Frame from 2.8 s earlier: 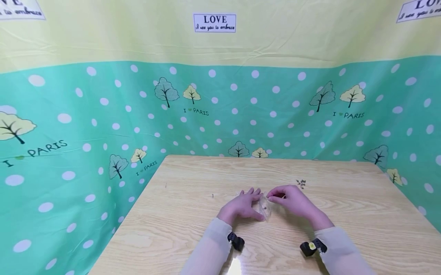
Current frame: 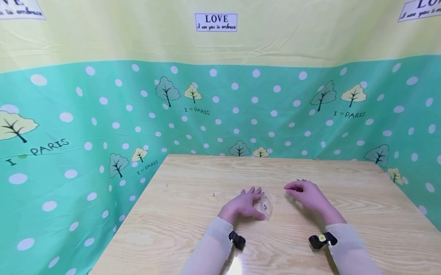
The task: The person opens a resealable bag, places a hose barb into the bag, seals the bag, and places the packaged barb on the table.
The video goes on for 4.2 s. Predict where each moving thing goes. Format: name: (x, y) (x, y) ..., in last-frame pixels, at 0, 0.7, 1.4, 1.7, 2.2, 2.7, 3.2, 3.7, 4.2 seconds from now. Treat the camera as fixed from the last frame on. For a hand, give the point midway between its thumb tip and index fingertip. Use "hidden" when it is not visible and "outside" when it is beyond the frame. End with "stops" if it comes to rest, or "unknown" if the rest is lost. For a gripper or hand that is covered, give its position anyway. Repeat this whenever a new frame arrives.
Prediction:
right hand: (285, 191) (303, 189) stops

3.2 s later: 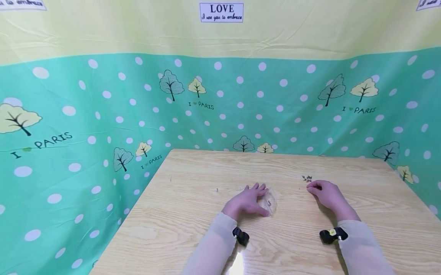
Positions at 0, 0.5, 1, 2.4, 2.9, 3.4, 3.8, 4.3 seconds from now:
small metal hose barb: (307, 187) (308, 187) (308, 188) (308, 189) (304, 189) (294, 190) (289, 190) (286, 190)
right hand: (309, 190) (309, 189) (310, 189) (310, 190) (306, 190) (294, 191) (289, 192) (285, 193)

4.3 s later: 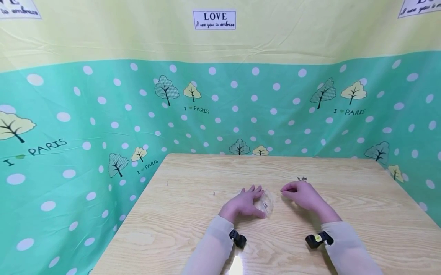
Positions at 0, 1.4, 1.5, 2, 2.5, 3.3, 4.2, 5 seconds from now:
small metal hose barb: (281, 191) (271, 195) (270, 195) (266, 199) hidden hidden hidden hidden
right hand: (281, 194) (271, 198) (270, 198) (269, 196) (272, 195) (305, 190) stops

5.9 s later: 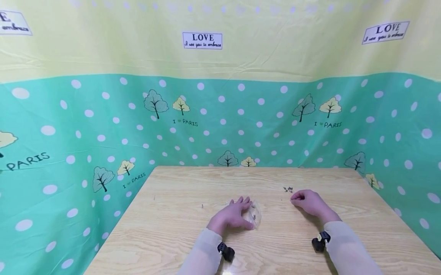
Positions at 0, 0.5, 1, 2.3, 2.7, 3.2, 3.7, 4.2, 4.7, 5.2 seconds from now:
small metal hose barb: (291, 199) (292, 199) (293, 198) (258, 206) (258, 206) (256, 205) (255, 204) hidden hidden hidden
right hand: (291, 202) (292, 200) (293, 199) (257, 210) (257, 209) (257, 209) (256, 207) (276, 201) (290, 196) (290, 194)

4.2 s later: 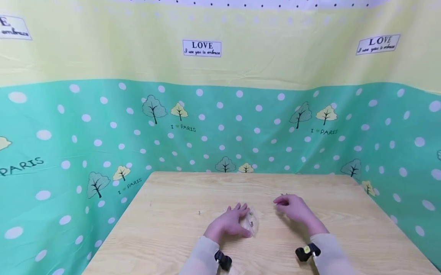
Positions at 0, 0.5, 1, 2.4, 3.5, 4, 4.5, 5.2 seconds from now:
small metal hose barb: hidden hidden hidden (287, 199) (287, 200) (288, 201) (287, 201) (261, 211)
right hand: (274, 207) (287, 202) (288, 200) (287, 203) (287, 205) (287, 205) (286, 203) (260, 213)

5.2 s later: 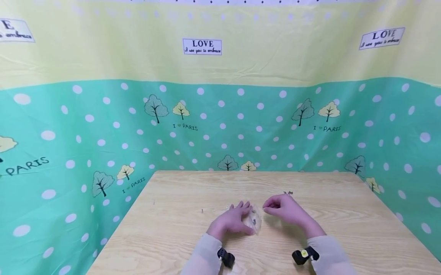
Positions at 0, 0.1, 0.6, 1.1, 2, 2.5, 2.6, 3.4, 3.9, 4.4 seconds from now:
small metal hose barb: (263, 209) (261, 210) (255, 211) (255, 209) (254, 207) hidden hidden hidden hidden hidden
right hand: (262, 211) (260, 213) (256, 214) (255, 212) (255, 211) (262, 208) (266, 206) (292, 196) (291, 198) (291, 199)

